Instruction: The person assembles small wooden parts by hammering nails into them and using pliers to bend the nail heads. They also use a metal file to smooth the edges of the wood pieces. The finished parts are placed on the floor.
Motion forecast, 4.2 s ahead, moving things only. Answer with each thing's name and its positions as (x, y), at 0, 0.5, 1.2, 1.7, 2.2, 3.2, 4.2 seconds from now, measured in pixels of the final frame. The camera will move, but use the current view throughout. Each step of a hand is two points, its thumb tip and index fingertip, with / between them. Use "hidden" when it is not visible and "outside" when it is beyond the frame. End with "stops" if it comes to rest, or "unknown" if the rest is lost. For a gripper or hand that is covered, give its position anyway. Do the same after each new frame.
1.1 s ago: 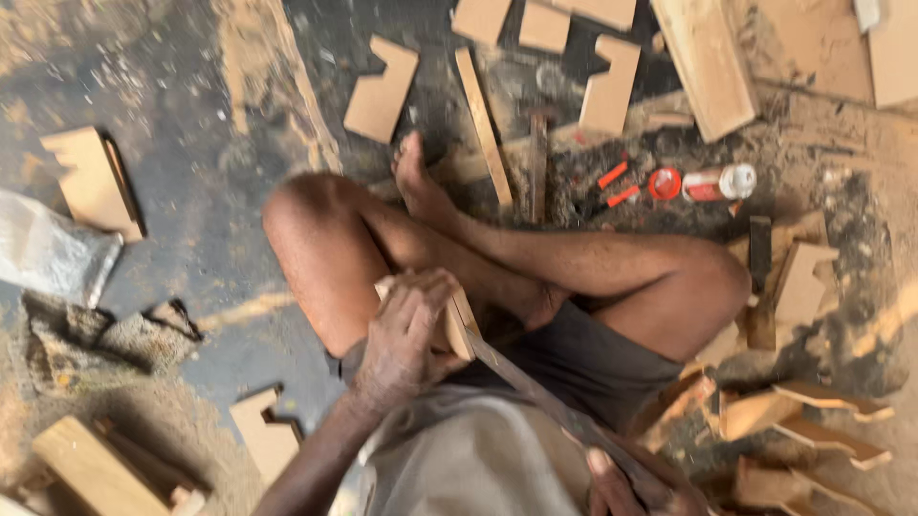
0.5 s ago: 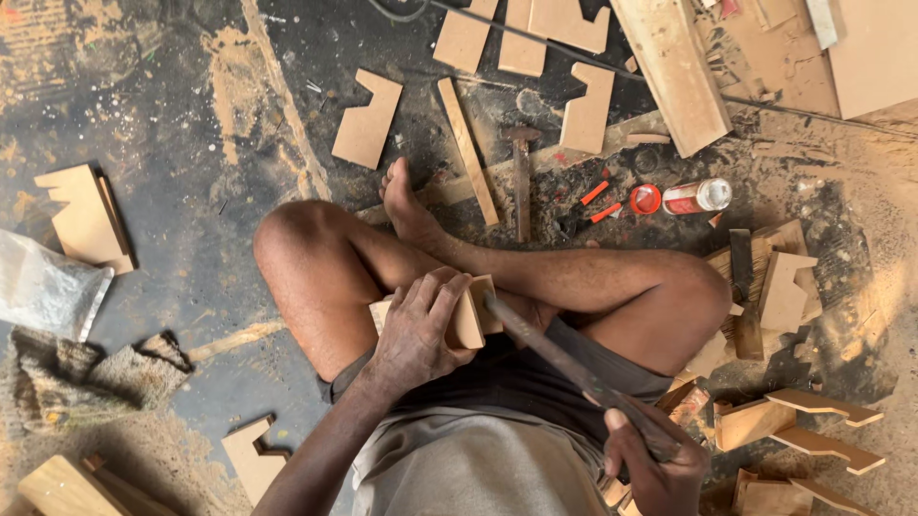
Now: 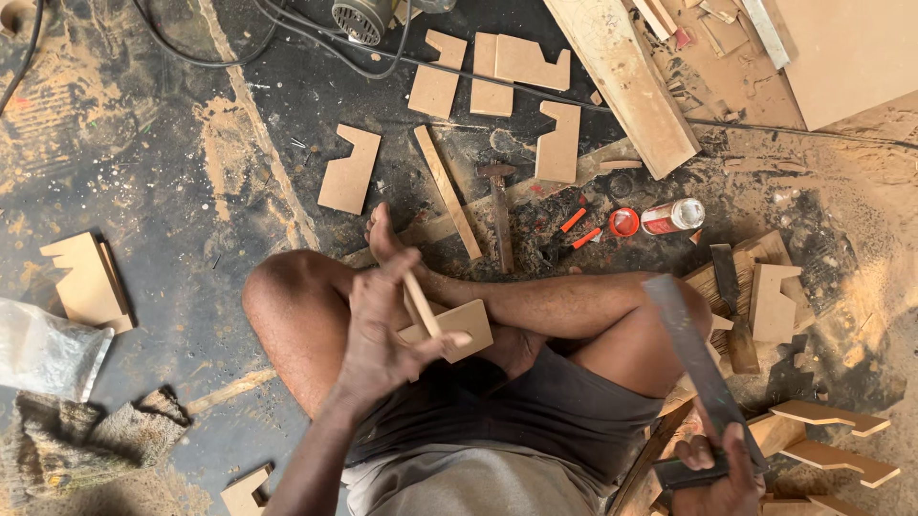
long flat metal file: (700, 365) (723, 381) (713, 374) (710, 372) (700, 388) hidden hidden
notched wooden piece with marked edge: (420, 304) (349, 155) (374, 156) (351, 159) (353, 159) (348, 167) (348, 167)
plain notched wooden piece: (453, 333) (453, 333) (453, 333) (453, 333) (453, 333) (454, 327) (439, 171)
left hand: (458, 346)/(412, 266) (300, 162)/(322, 177) (367, 186)/(346, 126) (375, 188)/(314, 155) (376, 190)/(321, 161) (454, 361)/(437, 296) (413, 185)/(415, 155)
right hand: (741, 430)/(725, 405) (746, 435)/(717, 403) (733, 415)/(711, 388) (728, 411)/(709, 388) (723, 411)/(707, 391) (703, 405)/(695, 394) (616, 297)/(631, 282)

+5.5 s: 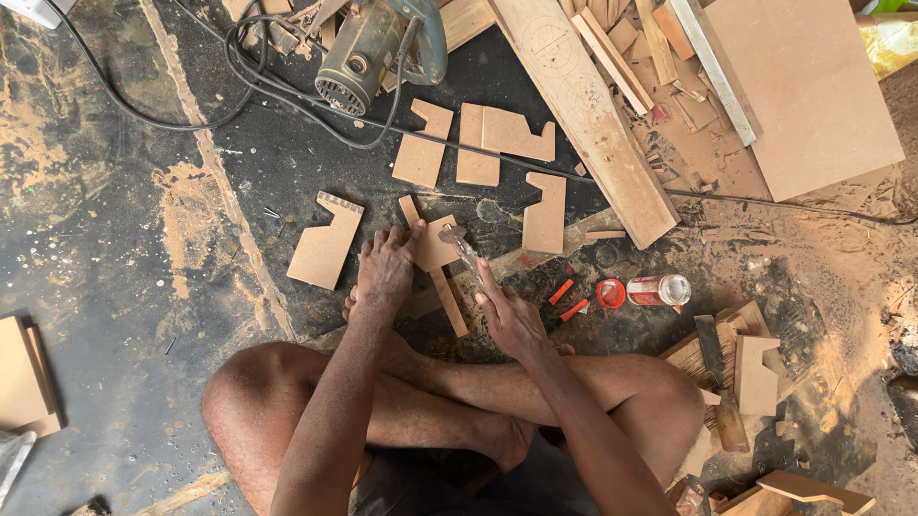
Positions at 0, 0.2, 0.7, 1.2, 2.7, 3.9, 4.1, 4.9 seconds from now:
small hammer: (470, 262) (470, 263) (474, 259) (472, 257) (491, 260) (470, 260) (466, 263) (463, 264)
left hand: (401, 261)/(420, 223) (400, 264)/(420, 222) (403, 265)/(421, 222) (401, 263)/(420, 221) (404, 261)/(438, 225) (420, 275)/(415, 234) stops
right hand: (481, 297)/(485, 260) (482, 296)/(486, 259) (482, 295)/(487, 259) (481, 295)/(485, 258) (489, 292)/(508, 256) (480, 297)/(484, 261) stops

